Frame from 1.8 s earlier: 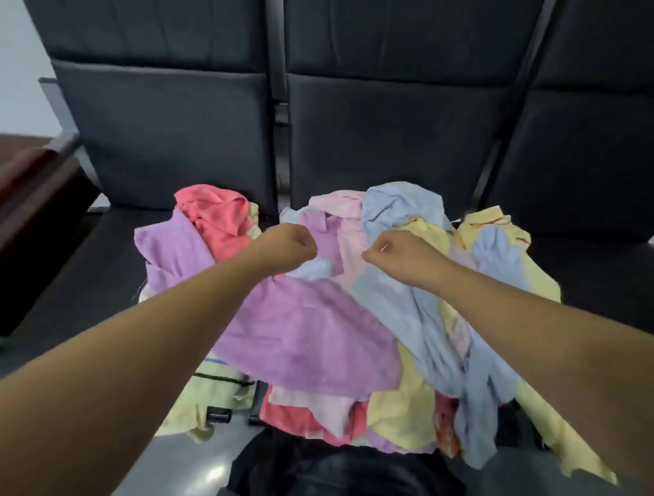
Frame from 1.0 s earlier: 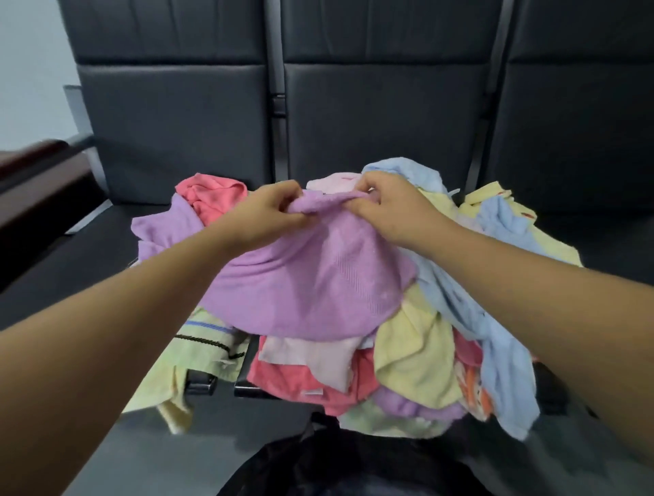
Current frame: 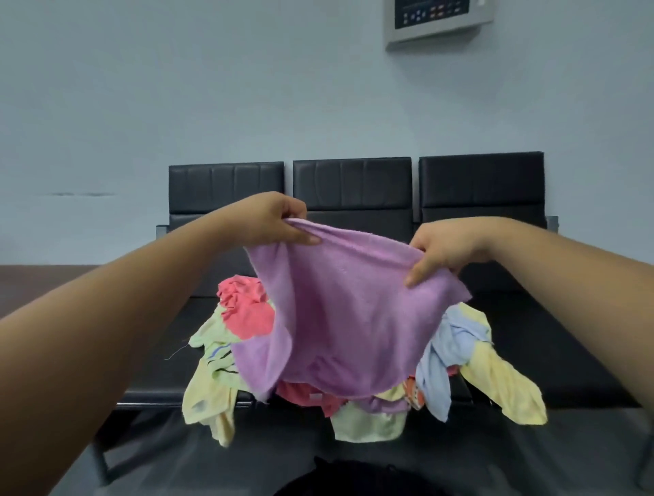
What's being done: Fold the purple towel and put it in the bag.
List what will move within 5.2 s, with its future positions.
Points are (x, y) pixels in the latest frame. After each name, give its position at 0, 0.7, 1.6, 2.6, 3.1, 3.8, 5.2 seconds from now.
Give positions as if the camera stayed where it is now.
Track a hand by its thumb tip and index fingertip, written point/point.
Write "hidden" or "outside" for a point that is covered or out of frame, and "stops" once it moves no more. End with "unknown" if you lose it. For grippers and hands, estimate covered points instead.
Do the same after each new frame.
purple towel: (342, 312) (329, 299) (374, 358) (334, 377) (366, 363) (345, 370) (333, 381)
left hand: (318, 242)/(287, 234) (295, 222)/(296, 245) (301, 234)/(314, 233) (323, 312)/(307, 318) (300, 237)/(300, 238) (341, 338)/(338, 332) (321, 340)/(334, 341)
right hand: (404, 284)/(409, 284) (442, 204)/(435, 200) (418, 200)/(420, 198) (376, 260)/(379, 266) (402, 225)/(392, 226) (377, 244)/(369, 240) (355, 372)/(345, 369)

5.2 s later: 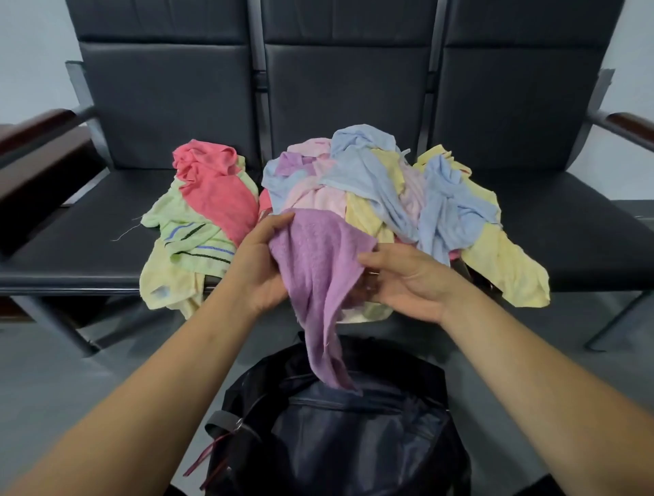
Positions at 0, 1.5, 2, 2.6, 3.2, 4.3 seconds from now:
purple towel: (320, 271) (348, 314) (352, 285) (351, 272) (349, 312) (363, 304)
left hand: (303, 217)/(322, 219) (308, 254)/(311, 248) (301, 235)/(307, 224) (283, 197)/(289, 197) (327, 230)/(315, 233) (312, 253)/(322, 247)
right hand: (351, 261)/(336, 255) (396, 239)/(388, 235) (404, 233)/(400, 226) (404, 199)/(407, 193) (382, 242)/(378, 234) (385, 259)/(383, 248)

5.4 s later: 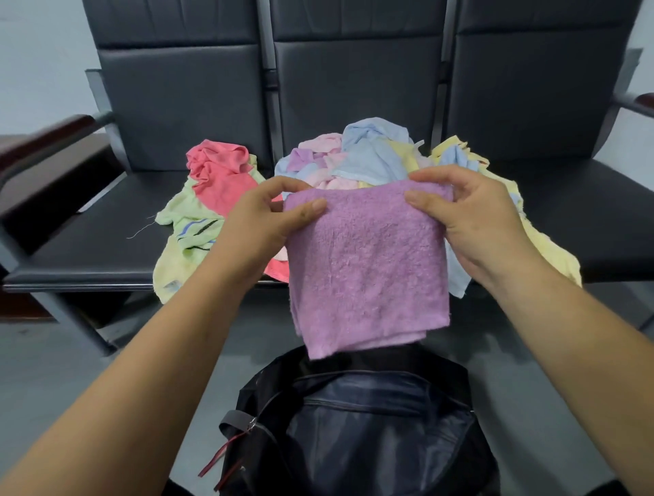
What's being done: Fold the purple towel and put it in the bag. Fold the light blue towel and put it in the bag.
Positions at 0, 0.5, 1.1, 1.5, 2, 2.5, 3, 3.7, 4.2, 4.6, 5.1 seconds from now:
purple towel: (368, 268) (366, 244) (348, 329) (345, 419) (333, 423) (326, 430) (329, 415) stops
light blue towel: (373, 153) (373, 153) (373, 153) (373, 153) (373, 153) (373, 153) (373, 153) (375, 164) (394, 176) (393, 172) (376, 108)
left hand: (328, 203)/(317, 197) (322, 221)/(314, 215) (309, 291)/(311, 303) (318, 385)/(315, 398) (310, 423)/(299, 424) (299, 426)/(283, 421) (315, 283)/(316, 288) (345, 235)/(330, 219) (377, 184)/(380, 171) (357, 117)/(356, 131) (257, 57)/(270, 64)
right hand: (402, 193)/(409, 173) (402, 209)/(414, 184) (370, 295)/(378, 296) (366, 395)/(372, 394) (354, 423)/(363, 411) (345, 425)/(357, 426) (357, 297)/(362, 304) (401, 202)/(412, 213) (397, 162)/(408, 175) (450, 200)/(487, 200) (533, 52)/(519, 53)

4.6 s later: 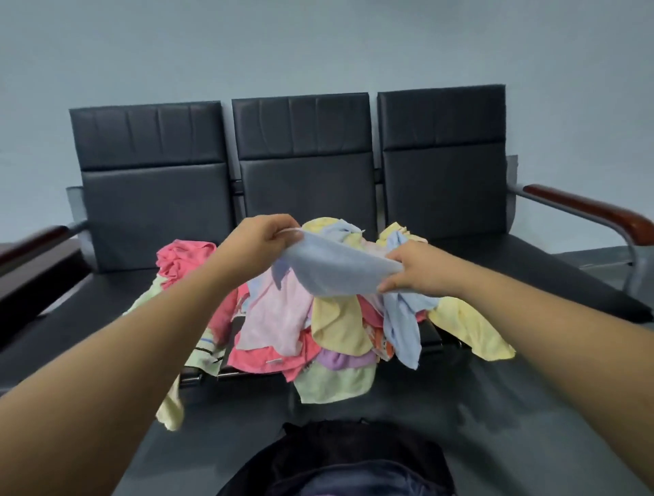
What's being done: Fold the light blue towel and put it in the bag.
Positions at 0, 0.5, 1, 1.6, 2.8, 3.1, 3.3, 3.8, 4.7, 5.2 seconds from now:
light blue towel: (332, 266) (312, 219) (320, 297) (364, 343) (328, 325) (335, 330) (323, 335) (291, 354) (300, 398) (307, 391)
left hand: (297, 229)/(297, 240) (217, 196)/(227, 200) (196, 143)/(193, 157) (277, 167)/(284, 172) (251, 179)/(237, 183) (250, 188)/(247, 186) (255, 180)/(257, 192) (304, 254)/(307, 246) (277, 294)/(288, 293) (289, 332)/(299, 334)
right hand: (378, 285)/(405, 283) (405, 189)/(398, 188) (440, 107)/(439, 122) (396, 124)/(393, 122) (369, 152)/(374, 140) (372, 159)/(364, 159) (351, 159)/(336, 164) (323, 193)/(315, 187) (326, 342)/(316, 352) (317, 318)/(306, 316)

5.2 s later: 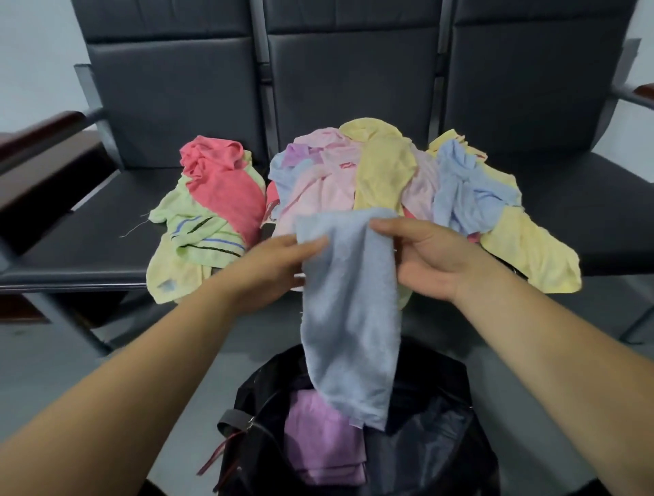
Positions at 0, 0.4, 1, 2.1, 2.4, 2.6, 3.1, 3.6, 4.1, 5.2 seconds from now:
light blue towel: (350, 307) (370, 304) (351, 298) (354, 302) (371, 291) (364, 299) (370, 294) (370, 291) (371, 273) (385, 282)
left hand: (332, 241)/(341, 246) (342, 237)/(359, 238) (322, 244)/(319, 251) (316, 250)/(319, 240) (313, 221)/(320, 236) (319, 240)/(325, 232) (313, 242)/(320, 232) (309, 229)/(314, 231) (317, 219)/(320, 217) (340, 252)/(342, 255)
right hand: (367, 228)/(350, 225) (404, 220)/(388, 225) (398, 235)/(393, 231) (406, 228)/(397, 224) (416, 212)/(399, 210) (413, 227)/(405, 224) (414, 227)/(409, 224) (418, 227)/(412, 227) (432, 205)/(434, 197) (400, 252)/(396, 236)

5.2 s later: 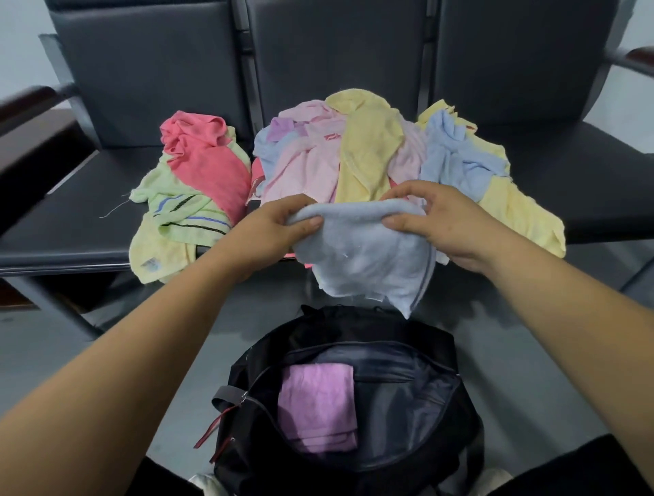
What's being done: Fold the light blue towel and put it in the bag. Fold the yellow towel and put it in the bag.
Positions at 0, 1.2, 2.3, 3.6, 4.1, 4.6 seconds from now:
light blue towel: (368, 251) (364, 292) (387, 391) (382, 397) (384, 397) (387, 403)
left hand: (322, 221)/(324, 224) (325, 254)/(328, 234) (360, 367)/(350, 361) (365, 416)/(356, 367) (353, 401)/(345, 374) (338, 235)/(336, 238)
right hand: (382, 220)/(378, 203) (399, 255)/(391, 226) (402, 365)/(416, 362) (399, 425)/(413, 436) (404, 411)/(403, 406) (372, 246)/(372, 252)

